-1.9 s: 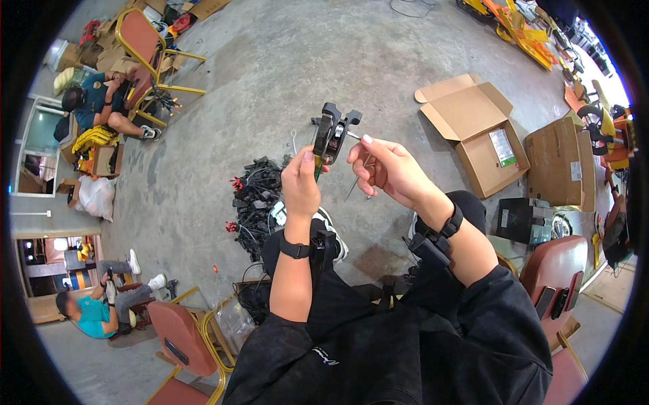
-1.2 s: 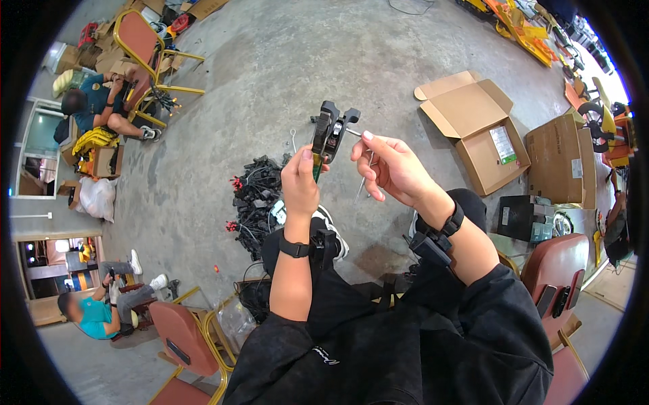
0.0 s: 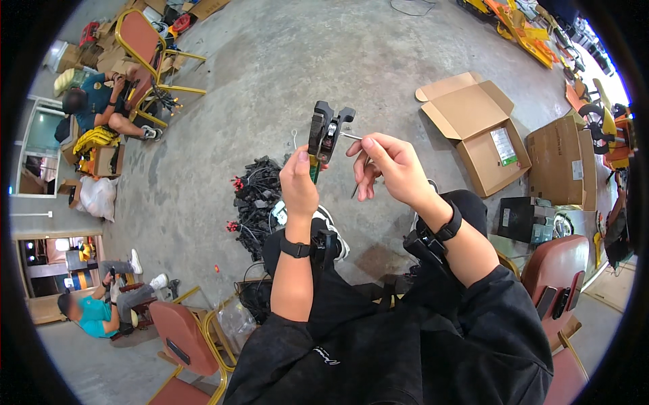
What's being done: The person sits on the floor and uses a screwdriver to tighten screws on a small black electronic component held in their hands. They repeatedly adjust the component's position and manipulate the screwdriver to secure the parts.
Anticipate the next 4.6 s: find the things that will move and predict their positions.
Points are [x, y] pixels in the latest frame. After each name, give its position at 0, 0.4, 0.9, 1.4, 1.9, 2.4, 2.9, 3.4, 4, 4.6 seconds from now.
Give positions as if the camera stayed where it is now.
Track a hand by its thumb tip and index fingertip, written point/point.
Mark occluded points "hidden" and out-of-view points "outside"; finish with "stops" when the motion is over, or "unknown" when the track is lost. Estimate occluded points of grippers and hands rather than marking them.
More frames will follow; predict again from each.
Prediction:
silver L-shaped hex key: [363, 162] [369, 165] [371, 165] [379, 162] [379, 129] [364, 159] [355, 133] [356, 133] [357, 133] [366, 159]
left hand: [297, 152]/[320, 153] [301, 151]/[321, 151] [304, 149]/[321, 148] [308, 150]/[316, 144] [303, 150]/[319, 149] [306, 151]/[320, 153] [312, 150]/[317, 150] [306, 147]/[320, 154] [315, 151]/[317, 149] [313, 151]/[316, 147]
right hand: [367, 140]/[350, 155] [371, 136]/[352, 153] [374, 135]/[354, 151] [375, 133]/[357, 149] [363, 144]/[360, 130] [368, 136]/[349, 149] [365, 142]/[356, 142] [367, 135]/[350, 148] [364, 142]/[360, 138] [367, 135]/[352, 151]

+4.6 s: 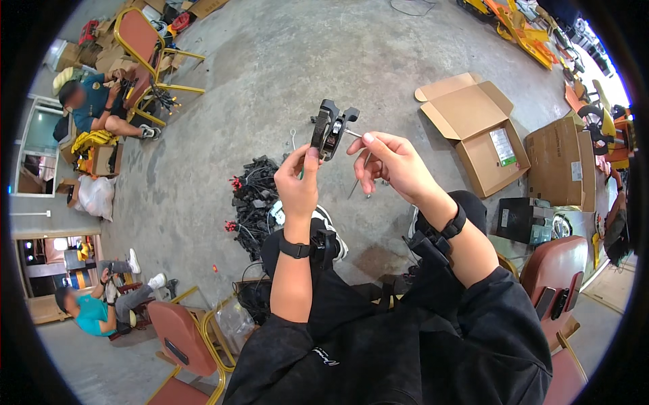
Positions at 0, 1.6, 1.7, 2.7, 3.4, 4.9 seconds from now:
black plastic lever housing with cable: [335, 128] [330, 197] [330, 196] [336, 189] [337, 134] [336, 130]
green and yellow pliers: [316, 142] [293, 194] [293, 194] [300, 188] [320, 145] [315, 144]
silver L-shaped hex key: [366, 160] [358, 200] [357, 200] [363, 187] [369, 167] [355, 139]
left hand: [313, 152]/[316, 148] [313, 216]/[287, 166] [312, 215]/[287, 167] [312, 197]/[298, 160] [313, 153]/[329, 152] [306, 150]/[316, 151]
right hand: [368, 136]/[352, 152] [367, 196]/[356, 213] [366, 196]/[355, 213] [369, 184]/[358, 203] [369, 143]/[352, 160] [360, 146]/[348, 154]

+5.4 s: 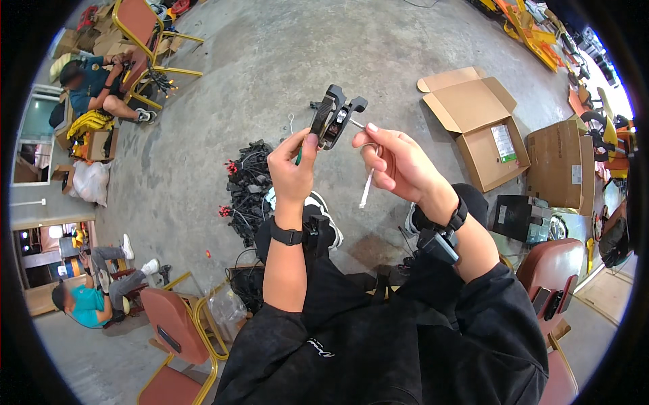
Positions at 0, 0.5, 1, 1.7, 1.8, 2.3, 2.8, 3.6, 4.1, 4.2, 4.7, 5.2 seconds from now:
black plastic lever housing with cable: [339, 115] [338, 116] [337, 116] [341, 116] [339, 115] [343, 117] [339, 114] [342, 116] [378, 135] [383, 136] [403, 187] [383, 203]
green and yellow pliers: [315, 129] [317, 126] [314, 128] [319, 126] [317, 126] [317, 130] [316, 125] [319, 127] [342, 165] [350, 169] [351, 200] [354, 250]
silver L-shaped hex key: [372, 170] [382, 117] [360, 126] [386, 114] [392, 114] [373, 168] [361, 124] [370, 132] [392, 151] [398, 153] [407, 192] [390, 206]
left hand: [308, 134]/[315, 133] [308, 134]/[315, 132] [313, 137]/[315, 132] [311, 134]/[316, 134] [309, 133]/[317, 136] [314, 137]/[314, 131] [305, 133]/[318, 136] [307, 134]/[319, 136] [348, 154]/[337, 142] [358, 159]/[344, 148] [360, 206]/[355, 189] [366, 253]/[354, 253]
right hand: [375, 125]/[356, 145] [364, 135]/[361, 125] [364, 136]/[356, 131] [367, 134]/[363, 128] [368, 131]/[365, 122] [378, 125]/[358, 145] [365, 135]/[362, 134] [370, 136]/[367, 132] [363, 169]/[366, 165] [366, 166]/[371, 166] [392, 204]/[401, 200] [382, 222]/[393, 213]

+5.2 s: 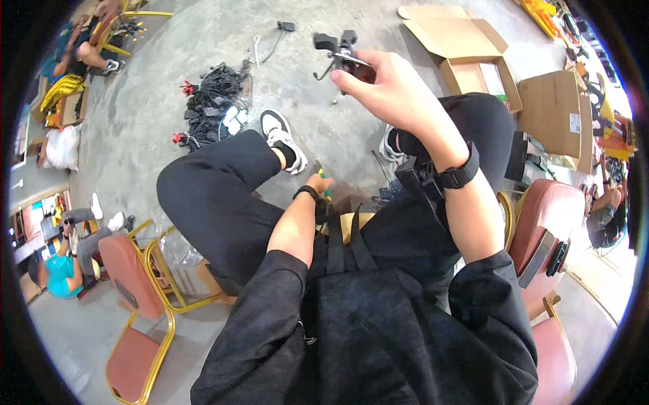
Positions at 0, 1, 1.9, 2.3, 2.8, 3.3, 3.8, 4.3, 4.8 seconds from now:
black plastic lever housing with cable: [343, 56] [336, 36] [318, 54] [315, 54] [319, 49] [317, 54] [320, 50] [329, 49] [330, 42]
silver L-shaped hex key: [352, 60] [345, 41] [341, 69] [336, 72] [339, 64] [336, 76] [337, 76] [343, 71] [342, 69]
left hand: [336, 181]/[324, 182] [334, 115]/[327, 115] [312, 67]/[307, 46] [309, 65]/[299, 49] [309, 66]/[303, 47] [304, 59]/[298, 57] [310, 60]/[301, 52] [302, 58]/[294, 44] [311, 56]/[306, 41]
right hand: [341, 75]/[358, 77] [334, 54]/[343, 52] [324, 75]/[318, 55] [318, 80]/[320, 59] [321, 76]/[320, 57] [318, 83]/[321, 47] [321, 83]/[328, 40] [325, 78]/[335, 42] [323, 78]/[333, 40]

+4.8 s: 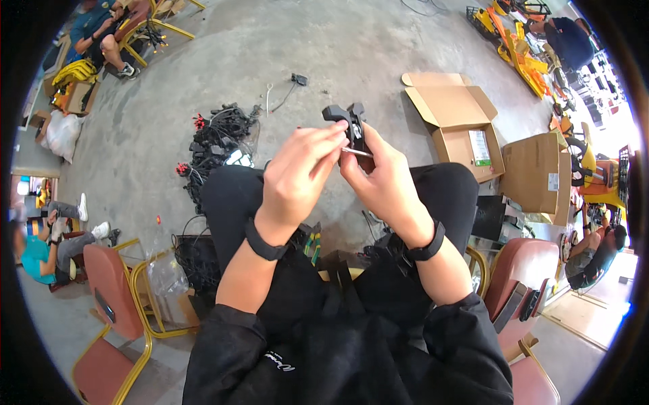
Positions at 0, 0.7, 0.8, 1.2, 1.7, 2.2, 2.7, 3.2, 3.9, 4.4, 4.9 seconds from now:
black plastic lever housing with cable: [351, 127] [347, 133] [347, 133] [346, 139] [362, 129] [383, 118] [396, 133] [419, 120] [427, 130] [388, 123] [368, 118]
silver L-shaped hex key: [357, 152] [351, 156] [351, 155] [351, 152] [376, 133] [360, 153] [417, 125] [384, 149] [399, 153] [403, 133] [386, 148]
left hand: [338, 142]/[338, 131] [335, 150]/[333, 140] [335, 149]/[332, 141] [334, 153]/[331, 145] [286, 126]/[286, 126] [322, 155]/[322, 160] [291, 115]/[303, 100] [253, 150]/[251, 127] [325, 217]/[316, 214] [330, 217]/[328, 218] [351, 138]/[346, 157]
right hand: [342, 159]/[353, 123] [340, 163]/[353, 128] [341, 163]/[354, 128] [345, 162]/[351, 147] [364, 138]/[368, 122] [392, 122]/[377, 108] [407, 138]/[379, 115] [434, 119]/[407, 122] [432, 131]/[429, 121] [392, 137]/[394, 116] [366, 143]/[376, 109]

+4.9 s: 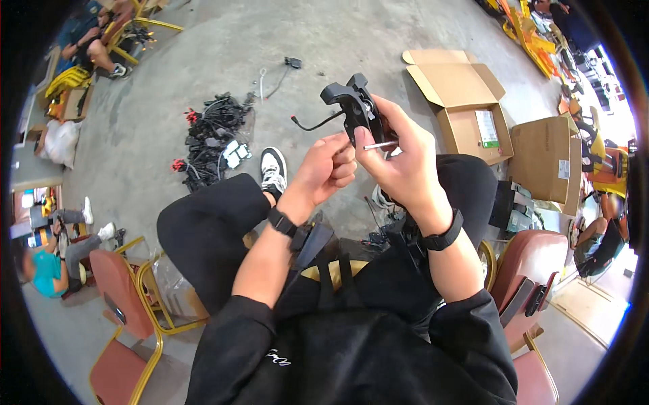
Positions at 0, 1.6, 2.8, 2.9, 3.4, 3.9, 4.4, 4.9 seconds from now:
black plastic lever housing with cable: [357, 111] [310, 155] [255, 112] [257, 112] [277, 100] [298, 100] [333, 121] [308, 119]
silver L-shaped hex key: [380, 146] [366, 198] [350, 178] [347, 178] [334, 127] [346, 136] [361, 133] [332, 155]
left hand: [344, 130]/[338, 151] [302, 155]/[312, 159] [241, 116]/[238, 148] [244, 116]/[240, 148] [272, 115]/[297, 113] [280, 106]/[317, 119] [308, 121]/[342, 141] [284, 122]/[325, 144]
right hand: [356, 141]/[367, 99] [334, 163]/[327, 149] [353, 160]/[351, 163] [349, 159]/[348, 162] [316, 128]/[316, 121] [319, 136]/[313, 123] [327, 151]/[338, 155] [340, 125]/[336, 130]

